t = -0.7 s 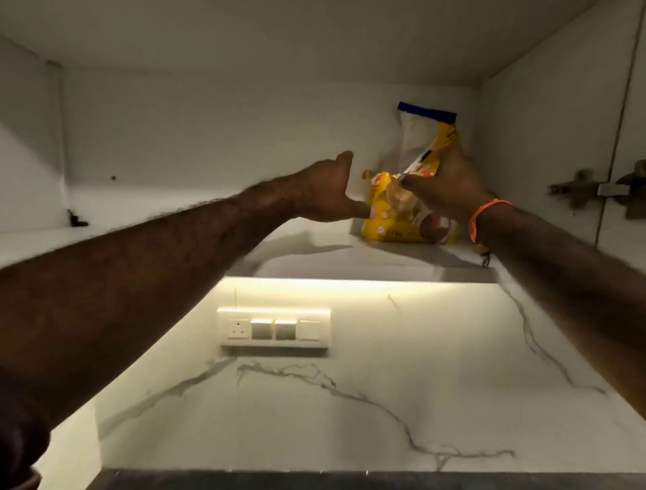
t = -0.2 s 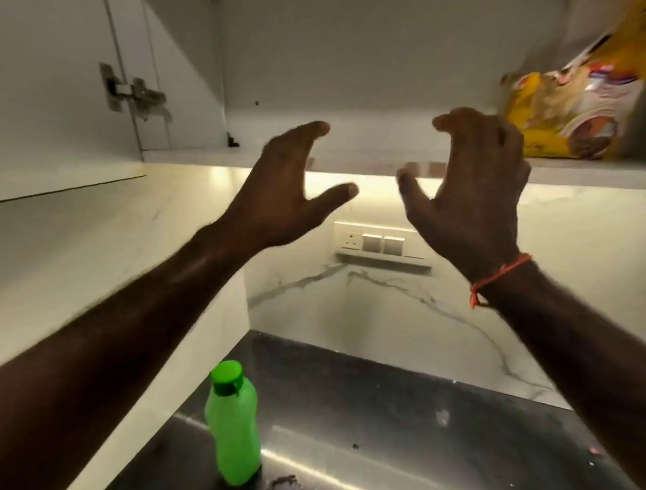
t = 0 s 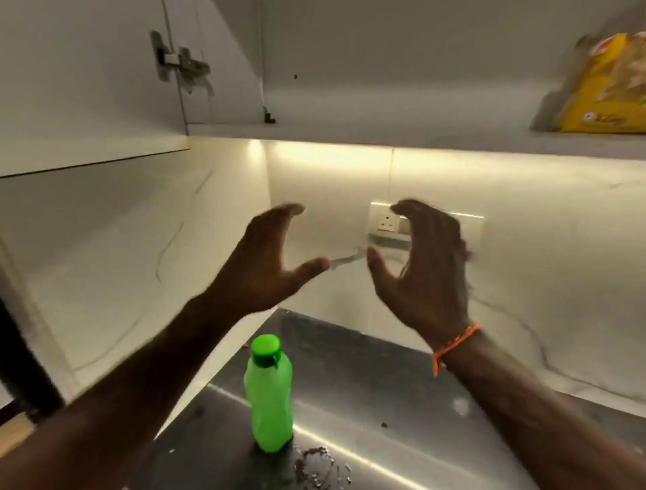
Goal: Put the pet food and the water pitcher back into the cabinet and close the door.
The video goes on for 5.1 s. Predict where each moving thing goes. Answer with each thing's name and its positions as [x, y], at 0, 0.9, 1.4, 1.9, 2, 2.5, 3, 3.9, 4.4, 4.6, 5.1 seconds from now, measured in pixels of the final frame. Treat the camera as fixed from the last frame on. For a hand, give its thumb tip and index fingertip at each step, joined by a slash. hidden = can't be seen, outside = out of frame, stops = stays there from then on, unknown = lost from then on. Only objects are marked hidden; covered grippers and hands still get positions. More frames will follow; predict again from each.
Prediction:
green plastic water bottle: [270, 396] [267, 352] [321, 140] outside [383, 1] [393, 45] [395, 38] stops
left hand: [328, 260]/[299, 204] [286, 353]/[274, 308] [351, 70]/[309, 45] outside outside [383, 22]/outside [395, 14]/outside unknown
right hand: [374, 249]/[397, 210] [267, 369]/[281, 307] [308, 179]/[357, 103] outside outside/[389, 4] [381, 53]/[405, 37] [393, 63]/[447, 16] unknown

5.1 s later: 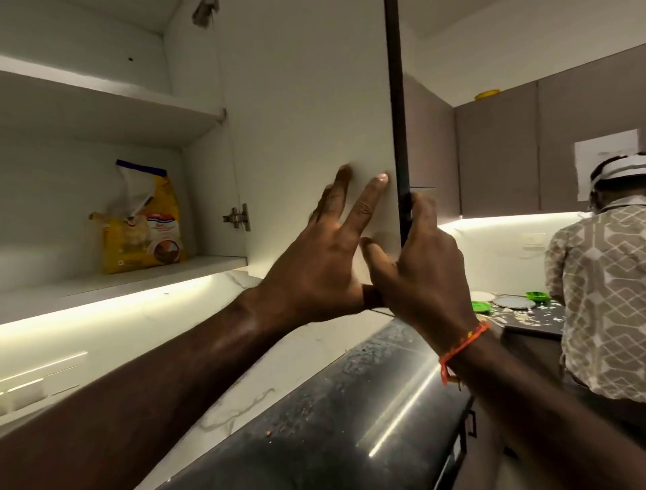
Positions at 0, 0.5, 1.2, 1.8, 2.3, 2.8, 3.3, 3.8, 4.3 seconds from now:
cabinet door with task sheet: [315, 141] [121, 168] [92, 164] [75, 192] stops
left hand: [401, 298]/[382, 173] [147, 310]/[75, 185] outside outside unknown
right hand: [362, 239]/[399, 194] [93, 269]/[144, 192] outside outside unknown

